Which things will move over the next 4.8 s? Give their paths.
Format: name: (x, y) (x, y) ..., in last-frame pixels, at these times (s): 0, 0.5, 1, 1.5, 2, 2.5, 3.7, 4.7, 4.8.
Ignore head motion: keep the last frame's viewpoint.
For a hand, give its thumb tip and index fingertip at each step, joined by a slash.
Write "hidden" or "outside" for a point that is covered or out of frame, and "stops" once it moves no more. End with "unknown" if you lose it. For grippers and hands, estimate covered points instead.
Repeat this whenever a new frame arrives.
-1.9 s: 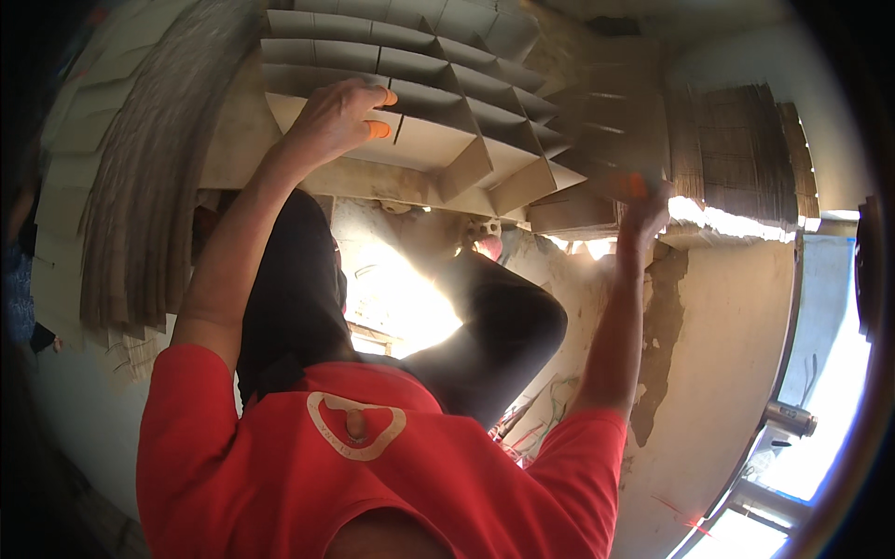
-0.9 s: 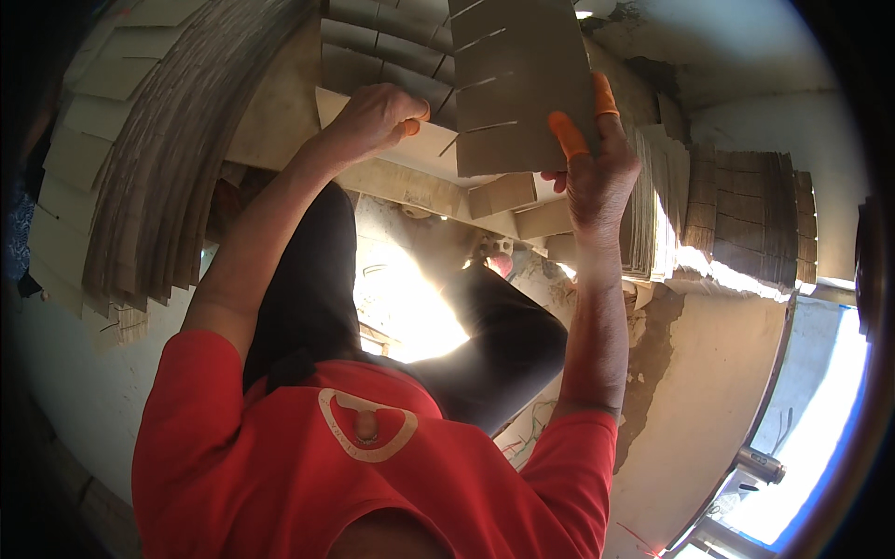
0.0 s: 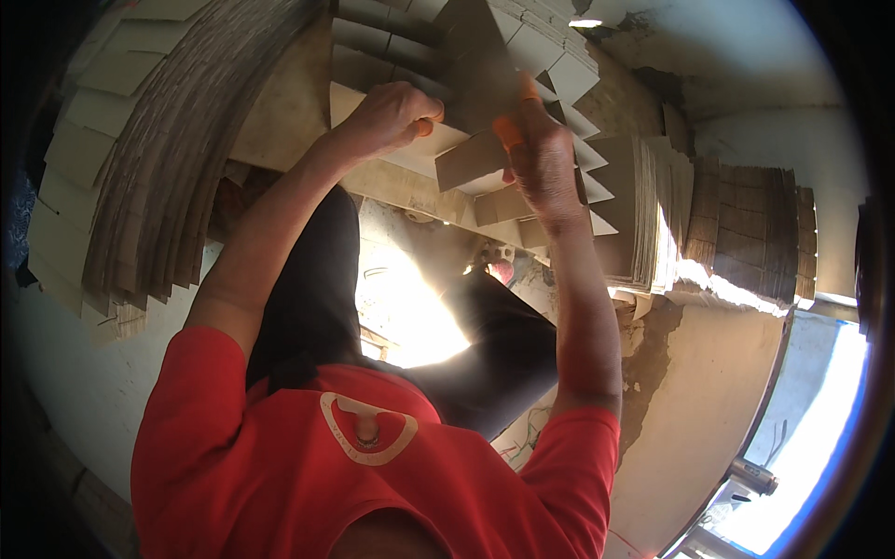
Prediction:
cardboard partition grid: (454, 105) (476, 123) (484, 126) (476, 125) (419, 104) (443, 156) (468, 143) (481, 99) (486, 99)
short slotted cardboard divider: (478, 95) (462, 121) (460, 118) (460, 119) (457, 178) stops
short slotted cardboard divider: hidden (620, 185) (619, 191) (669, 181) (498, 59) (454, 45) (403, 51) (393, 54) (391, 55)
left hand: (427, 127)/(433, 119) (423, 127)/(437, 105) (393, 116)/(408, 83) (372, 104)/(383, 71) (373, 104)/(381, 92) (379, 101)/(384, 95) (382, 100)/(387, 94) stops
right hand: (501, 126)/(514, 76) (562, 163)/(582, 140) (618, 229)/(640, 225) (679, 225)/(674, 225) (558, 77)/(582, 36) (510, 48)/(532, 14) (447, 55)/(449, 38) (425, 99)/(421, 76) (426, 95)/(424, 72)

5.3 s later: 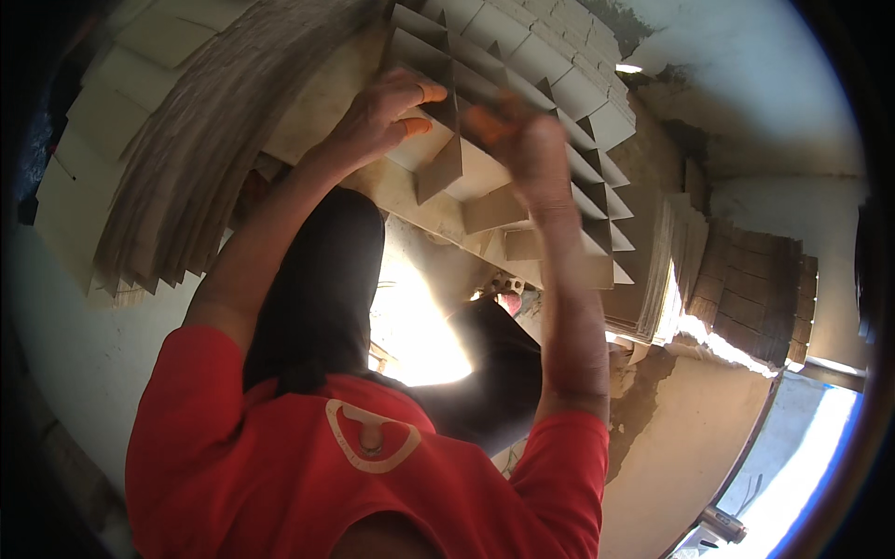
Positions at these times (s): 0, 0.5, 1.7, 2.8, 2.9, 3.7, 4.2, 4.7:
cardboard partition grid: (496, 147) (492, 152) (213, 100) hidden hidden hidden hidden hidden
short slotted cardboard divider: (636, 245) (636, 245) (616, 247) (686, 165) (687, 165) (692, 169) (687, 168) (684, 170)
long slotted cardboard strip: hidden (545, 91) (545, 91) (528, 79) stops
left hand: (425, 124)/(443, 96) (451, 108)/(490, 80) (198, 39)/(198, 32) (566, 86)/(587, 71) (565, 83)/(586, 70) (573, 74)/(579, 73) (567, 79)/(571, 80) (568, 82)/(577, 84)
right hand: (484, 122)/(515, 95) (505, 172)/(525, 175) (622, 282)/(637, 278) (674, 226)/(685, 223) stops

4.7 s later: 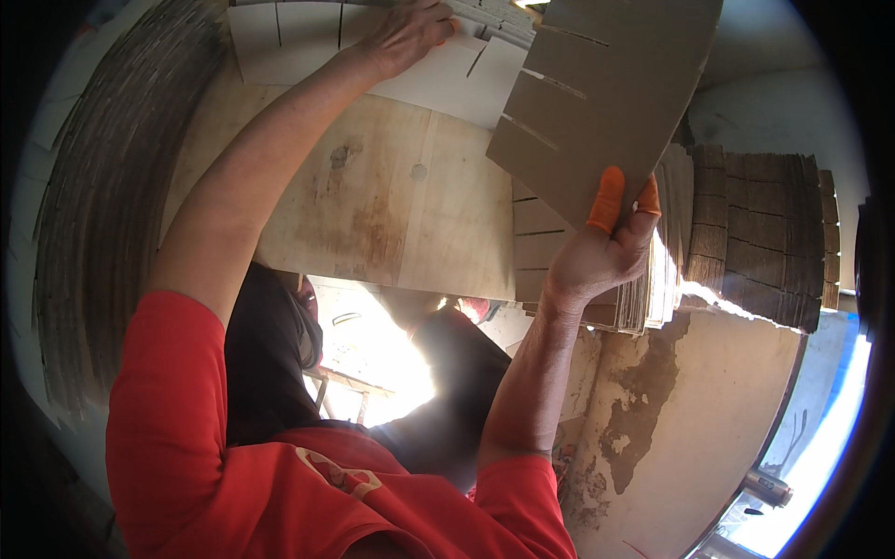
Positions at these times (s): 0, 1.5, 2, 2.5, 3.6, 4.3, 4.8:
short slotted cardboard divider: (608, 95) (540, 94) (507, 85) (565, 98) (545, 80) (539, 109) (547, 79)
long slotted cardboard strip: (380, 59) (381, 139) (373, 156) (393, 191) (380, 220) (384, 202) (390, 224)
long slotted cardboard strip: hidden (370, 54) (370, 54) (370, 54) (385, 79) (390, 149) (395, 164)
long slotted cardboard strip: hidden hidden hidden hidden (369, 26) (369, 26) (385, 49)
left hand: (436, 36)/(447, 33) (459, 147)/(461, 147) (456, 181)/(459, 177) (461, 186)/(466, 136) (433, 69)/(444, 72) (474, 126)/(463, 86) (435, 34)/(454, 15)
right hand: (615, 179)/(642, 164) (547, 180)/(564, 157) (518, 167)/(555, 146) (544, 183)/(562, 164) (540, 183)/(577, 147) (521, 188)/(531, 181) (528, 182)/(540, 172)

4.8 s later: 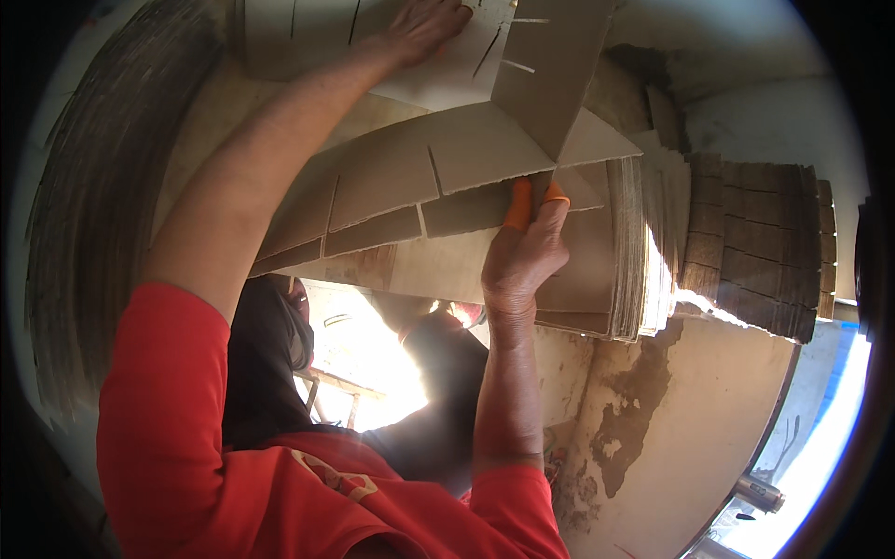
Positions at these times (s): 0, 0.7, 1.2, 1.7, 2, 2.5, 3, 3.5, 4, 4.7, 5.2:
short slotted cardboard divider: (548, 84) (539, 91) (535, 97) (529, 102) (523, 100) (542, 112) (545, 89) (546, 89) (518, 110) (487, 170) (487, 179)
long slotted cardboard strip: (385, 228) (378, 231) (380, 225) (373, 229) (370, 235) (378, 232) (380, 249) (382, 263) (378, 257) (365, 259) (376, 254)
long slotted cardboard strip: (392, 168) (374, 183) (378, 188) (375, 194) (368, 203) (388, 195) (384, 206) (381, 225) (377, 223) (361, 252) (363, 234)
long slotted cardboard strip: (385, 49) (377, 71) (381, 74) (382, 78) (378, 77) (397, 107) (397, 145) (391, 154) (384, 163) (362, 201) (371, 181)
long slotted cardboard strip: hidden (359, 23) (359, 23) (359, 23) (359, 23) (359, 23) (373, 44) (376, 56) (383, 71) (367, 106) (356, 131)
left hand: (436, 35)/(456, 16) (443, 52)/(451, 54) (454, 67)/(461, 68) (447, 79)/(452, 81) (438, 69)/(449, 70) (479, 94)/(467, 64) (440, 29)/(452, 15) (447, 31)/(446, 31) (441, 49)/(445, 38) (440, 94)/(435, 76) (330, 175)/(335, 133)
right hand: (525, 188)/(539, 178) (522, 193)/(545, 173) (522, 198)/(541, 179) (517, 203)/(537, 179) (514, 203)/(538, 179) (519, 211)/(529, 205) (520, 203)/(559, 173) (525, 209)/(563, 179) (523, 224)/(554, 182) (508, 258)/(514, 210) (541, 238)/(548, 217)

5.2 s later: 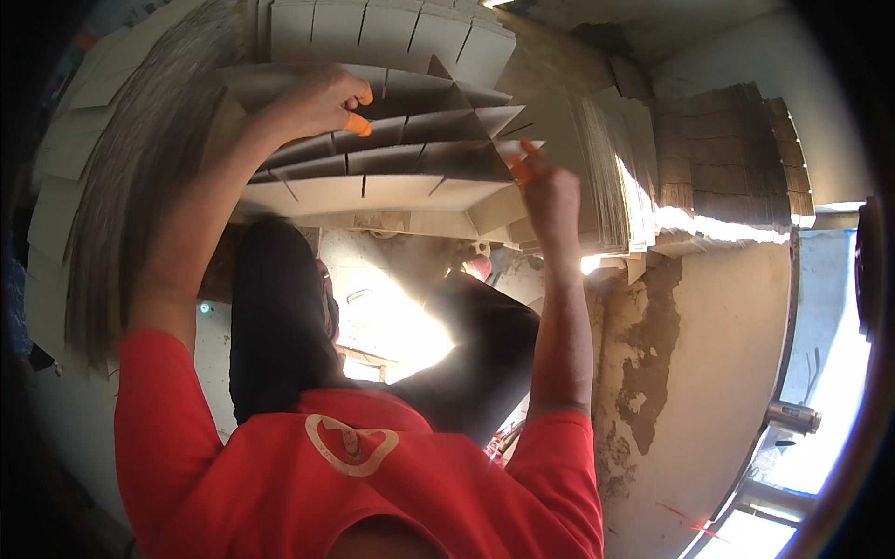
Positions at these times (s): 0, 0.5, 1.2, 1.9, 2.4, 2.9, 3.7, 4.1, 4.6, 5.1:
short slotted cardboard divider: (478, 126) (492, 152) (491, 218) (489, 217) (488, 211) (487, 213) (482, 212) (493, 154) (496, 162) (485, 203)
long slotted cardboard strip: (399, 193) (394, 187) (388, 189) (383, 195) (375, 191) (372, 193) (367, 191) (376, 192) (379, 192) (367, 194)
long slotted cardboard strip: (392, 161) (393, 147) (380, 145) (369, 142) (366, 138) (364, 141) (366, 141) (372, 151) (371, 148) (351, 150)
long slotted cardboard strip: (392, 133) (385, 112) (361, 107) (342, 107) (337, 101) (333, 108) (332, 107) (354, 114) (361, 114) (329, 116)
long slotted cardboard strip: (385, 87) (377, 79) (344, 77) (321, 77) (312, 72) (306, 81) (312, 83) (338, 88) (347, 87) (305, 90)
short slotted cardboard divider: (557, 140) (569, 155) (517, 104) (468, 104) (453, 99) (422, 109) (413, 121) (423, 150) (425, 153) (418, 148)
short slotted cardboard divider: hidden hidden hidden hidden hidden hidden hidden (540, 169) (565, 167) (556, 78)
left hand: (359, 132)/(361, 103) (346, 84)/(347, 74) (348, 187)/(347, 174) (357, 189)/(356, 179) (364, 178)/(363, 174) (365, 177)/(364, 172) (358, 172)/(357, 172) (347, 182)/(349, 154) (308, 188)/(307, 151) (314, 187)/(315, 166)
right hand: (526, 164)/(530, 149) (590, 201)/(606, 194) (579, 154)/(601, 108) (535, 142)/(548, 95) (516, 137)/(525, 92) (479, 152)/(479, 107) (467, 155)/(447, 101) (563, 166)/(574, 154) (590, 186)/(607, 191) (608, 115)/(635, 90)

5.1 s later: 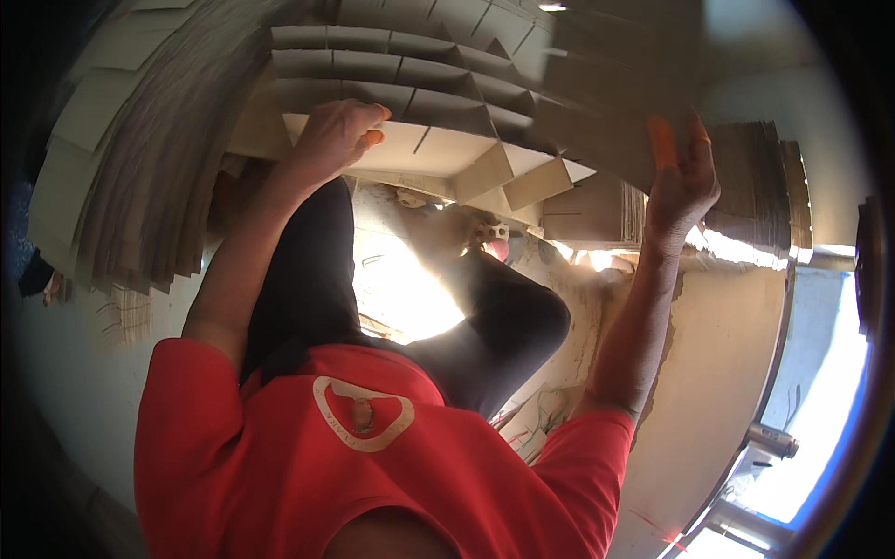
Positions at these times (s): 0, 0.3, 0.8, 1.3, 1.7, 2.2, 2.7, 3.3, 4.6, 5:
short slotted cardboard divider: (534, 179) (536, 190) (531, 186) (534, 119) (552, 148) (553, 147) (535, 197) (509, 200) (491, 195) (528, 188)
long slotted cardboard strip: (427, 151) (416, 151) (410, 149) (406, 150) (454, 155) (454, 157) (388, 149) (352, 153) (396, 143) (404, 152)
long slotted cardboard strip: (420, 108) (402, 104) (392, 100) (405, 106) (451, 118) (452, 117) (374, 101) (315, 91) hidden hidden
long slotted cardboard strip: (406, 73) (389, 68) (377, 67) (391, 73) (442, 83) (442, 83) (362, 70) (305, 65) hidden hidden
long slotted cardboard strip: (396, 42) (379, 39) (367, 38) (376, 44) (432, 53) (432, 53) (354, 42) (297, 39) hidden hidden
short slotted cardboard divider: (484, 119) (478, 188) (479, 181) (481, 102) (490, 123) (491, 125) (485, 183) (478, 181) (471, 174) (490, 174)
short slotted cardboard divider: (618, 84) (496, 72) (463, 71) (418, 94) (422, 115) (422, 114) (428, 182) (427, 172) (425, 157) (436, 164)
short slotted cardboard divider: hidden hidden hidden (598, 161) (598, 161) (626, 170) (429, 59) (346, 62) (355, 146) (373, 156)
left hand: (376, 135)/(381, 115) (385, 137)/(387, 125) (387, 137)/(387, 128) (387, 133)/(389, 123) (376, 134)/(386, 101) (345, 128)/(350, 99) (338, 131)/(344, 114) (343, 128)/(347, 118) (349, 122)/(352, 95) (356, 136)/(392, 86)
right hand: (655, 122)/(679, 107) (546, 94)/(567, 56) (513, 86)/(518, 48) (426, 171)/(420, 97) (607, 164)/(618, 148) (644, 191)/(656, 196) (501, 68)/(525, 14) (404, 60)/(407, 22) (412, 83)/(421, 62) (527, 107)/(538, 77)

